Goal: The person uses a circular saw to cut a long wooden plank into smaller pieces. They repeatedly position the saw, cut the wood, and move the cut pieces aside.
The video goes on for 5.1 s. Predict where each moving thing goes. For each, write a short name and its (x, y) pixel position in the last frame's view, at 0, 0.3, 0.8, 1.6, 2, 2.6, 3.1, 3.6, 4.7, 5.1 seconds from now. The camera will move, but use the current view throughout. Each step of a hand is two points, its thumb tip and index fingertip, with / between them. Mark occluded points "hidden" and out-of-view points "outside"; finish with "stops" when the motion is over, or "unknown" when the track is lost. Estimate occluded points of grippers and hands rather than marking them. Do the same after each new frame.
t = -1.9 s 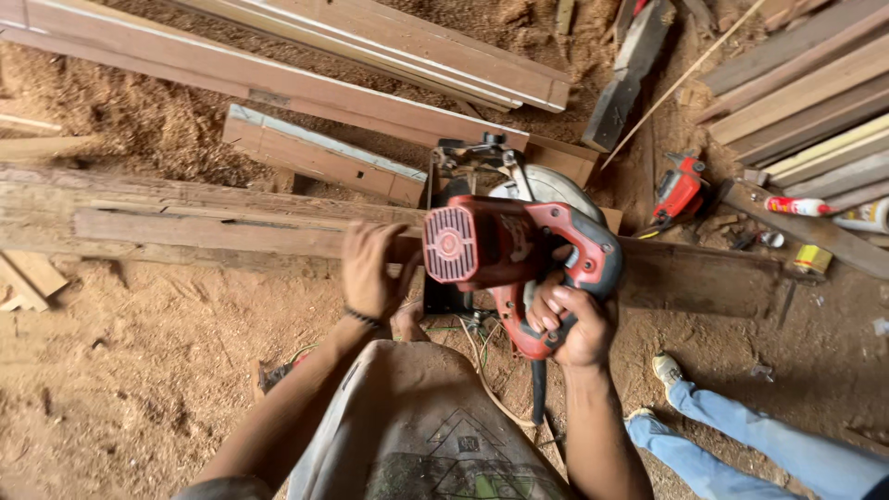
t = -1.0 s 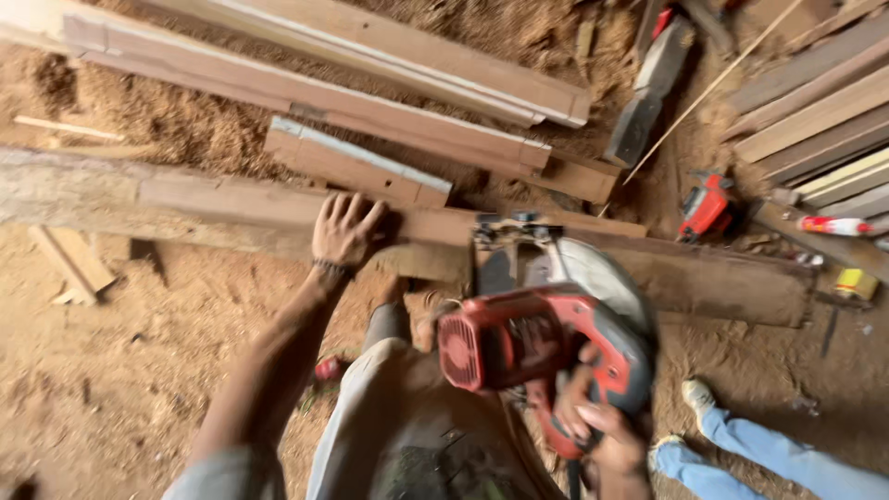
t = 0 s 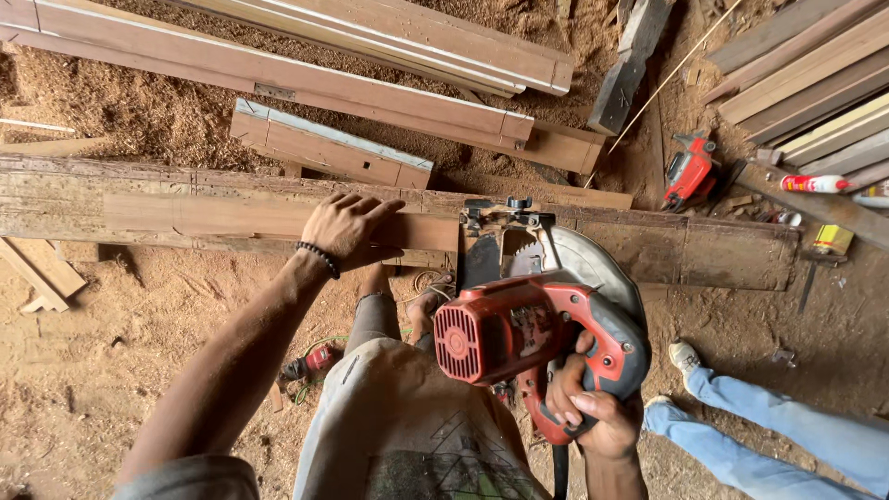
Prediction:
red circular saw: (539, 317) (535, 327) (532, 324) (534, 313) (538, 296) (543, 253) (537, 200) (534, 217) (586, 335) (512, 316)
wooden plank with pencil marks: (313, 222) (307, 224) (307, 221) (311, 219) (314, 212) (317, 212) (302, 218) (304, 227) (260, 235) (284, 235)
left hand: (402, 264)/(404, 202) (430, 291)/(434, 216) (437, 295)/(451, 224) (450, 291)/(443, 225) (454, 268)/(444, 222) (454, 237)/(447, 224) (451, 209)/(431, 225) (295, 208)/(279, 245) (312, 264)/(352, 218) (402, 288)/(405, 213)
right hand: (582, 404)/(580, 362) (581, 409)/(575, 371) (583, 407)/(578, 379) (587, 391)/(584, 366) (593, 369)/(592, 349) (603, 322)/(588, 287) (601, 254)/(602, 274) (599, 297)/(601, 308) (630, 438)/(626, 395) (563, 399)/(555, 361)

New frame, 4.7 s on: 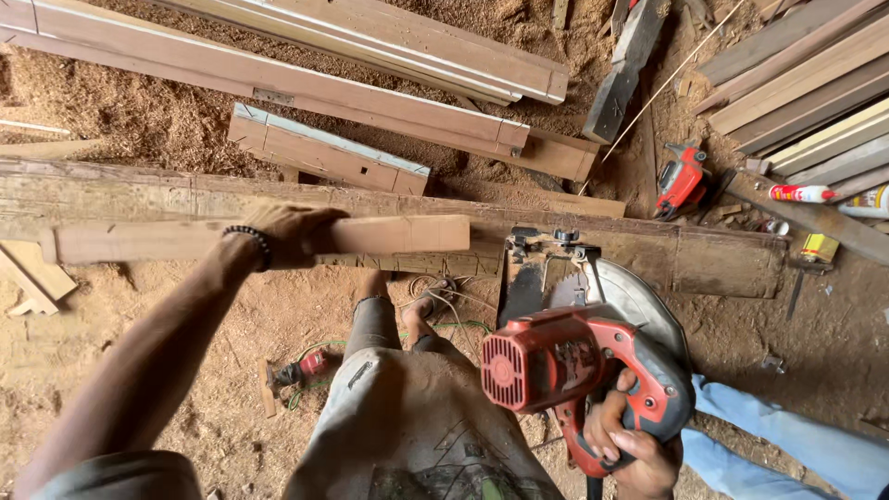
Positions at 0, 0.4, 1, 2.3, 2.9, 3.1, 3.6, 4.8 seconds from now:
red circular saw: (581, 340) (509, 321) (512, 313) (513, 275) (510, 210) (510, 205) (503, 183) (554, 321)
wooden plank with pencil marks: (257, 237) (282, 238) (282, 234) (289, 227) (282, 227) (281, 226) (282, 231) (300, 230)
left hand: (310, 267)/(350, 222) (398, 292)/(402, 218) (425, 296)/(423, 223) (430, 260)/(409, 222) (421, 216)/(406, 227) (421, 213)/(404, 230) (414, 233)/(407, 224) (400, 221)/(375, 211)
right hand: (623, 442)/(620, 400) (559, 403)/(550, 365) (564, 390)/(561, 365) (570, 342)/(567, 322) (570, 274)/(555, 236) (570, 265)/(556, 228) (561, 235)/(566, 255) (586, 419)/(590, 369)

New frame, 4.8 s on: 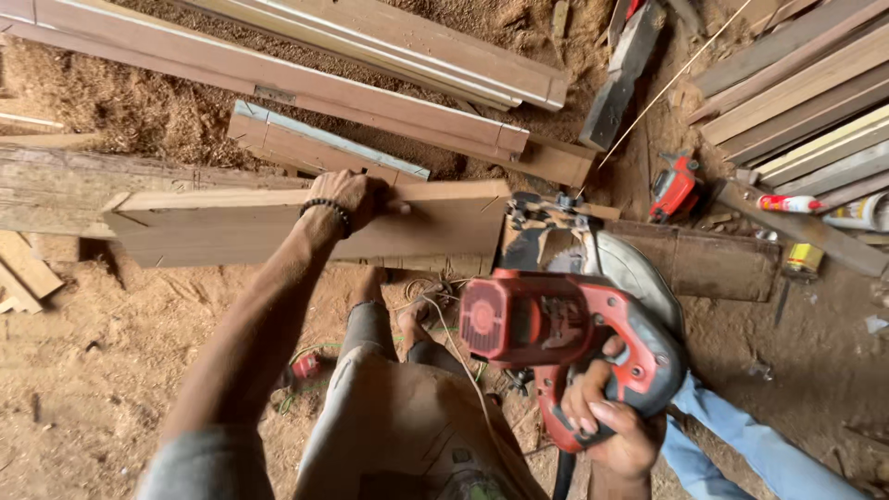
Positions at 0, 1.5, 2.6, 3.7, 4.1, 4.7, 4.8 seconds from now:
red circular saw: (569, 312) (543, 320) (544, 292) (559, 202) (561, 208) stops
left hand: (409, 216)/(383, 206) (449, 304)/(458, 224) (459, 278)/(452, 224) (453, 218)/(439, 233) stops
right hand: (603, 409)/(606, 359) (590, 400)/(587, 374) (593, 370)/(589, 347) (607, 262)/(608, 282) (607, 268)/(608, 287) stops

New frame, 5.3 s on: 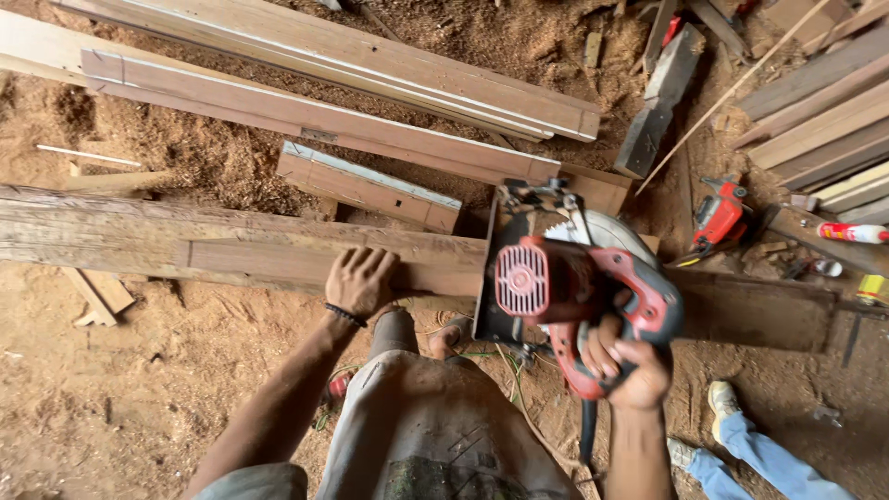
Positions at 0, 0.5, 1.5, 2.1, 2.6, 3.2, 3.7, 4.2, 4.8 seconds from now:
red circular saw: (572, 278) (570, 291) (535, 272) (514, 263) (495, 265) stops
wooden plank with pencil marks: (368, 268) (307, 153) (353, 193) stops
left hand: (388, 286)/(395, 262) (341, 149)/(350, 144) (427, 198)/(423, 196) (461, 260)/(461, 211) (441, 279)/(425, 213) (425, 200)/(433, 183) (420, 218)/(417, 206) (423, 210)/(415, 215) (424, 217)/(423, 200)
right hand: (621, 354)/(618, 336) (620, 360)/(594, 323) (531, 334)/(547, 299) (473, 332)/(463, 300) (495, 365)/(496, 358) (576, 315)/(580, 300) (569, 317)/(558, 298) (583, 312)/(585, 312) (574, 309)/(570, 309)

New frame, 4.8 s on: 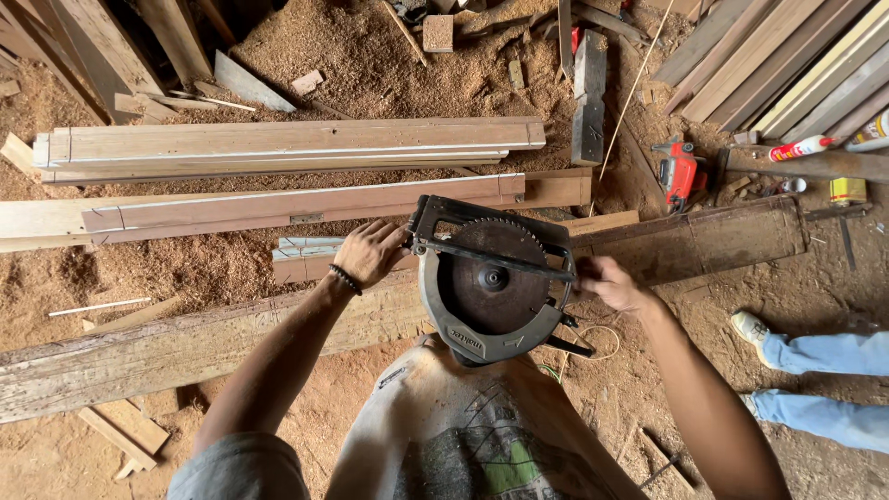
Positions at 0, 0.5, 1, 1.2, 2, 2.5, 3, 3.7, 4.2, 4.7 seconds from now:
left hand: (414, 254)/(408, 241) (413, 236)/(408, 264) (416, 252)/(411, 234) (419, 243)/(411, 254) (416, 232)/(410, 269) (428, 265)/(417, 226) (497, 350)/(502, 262) (520, 377)/(555, 287) stops
right hand: (572, 291)/(569, 292) (571, 293)/(572, 287) (570, 295)/(570, 273) (579, 302)/(574, 274) (578, 298)/(574, 280) (556, 305)/(566, 259) (561, 323)/(560, 322) (547, 352)/(550, 349) (543, 351)/(544, 349) (540, 350)/(555, 325)

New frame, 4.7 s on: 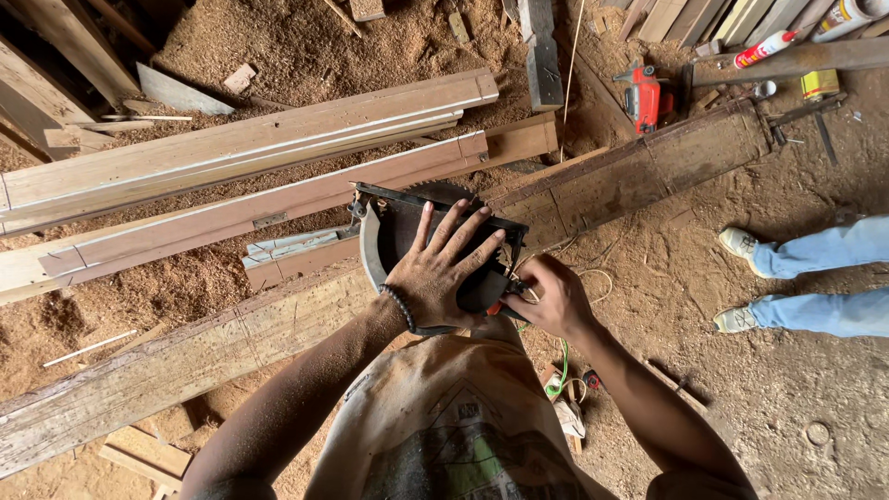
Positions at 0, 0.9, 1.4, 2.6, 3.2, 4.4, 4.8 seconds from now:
red circular saw: (440, 257) (439, 255) (439, 253) (440, 260) (443, 256) (473, 241) (505, 255)
left hand: (488, 335)/(505, 241) (493, 333)/(501, 252) (496, 330)/(502, 251) (489, 317)/(484, 242) (415, 267)/(403, 204) (447, 267)/(432, 196) (539, 273)/(534, 213)
right hand: (513, 306)/(524, 279) (517, 298)/(522, 266) (525, 289)/(524, 293) (536, 275)/(526, 287) (454, 334)/(460, 361) (498, 316)/(494, 306) (535, 352)/(529, 349)

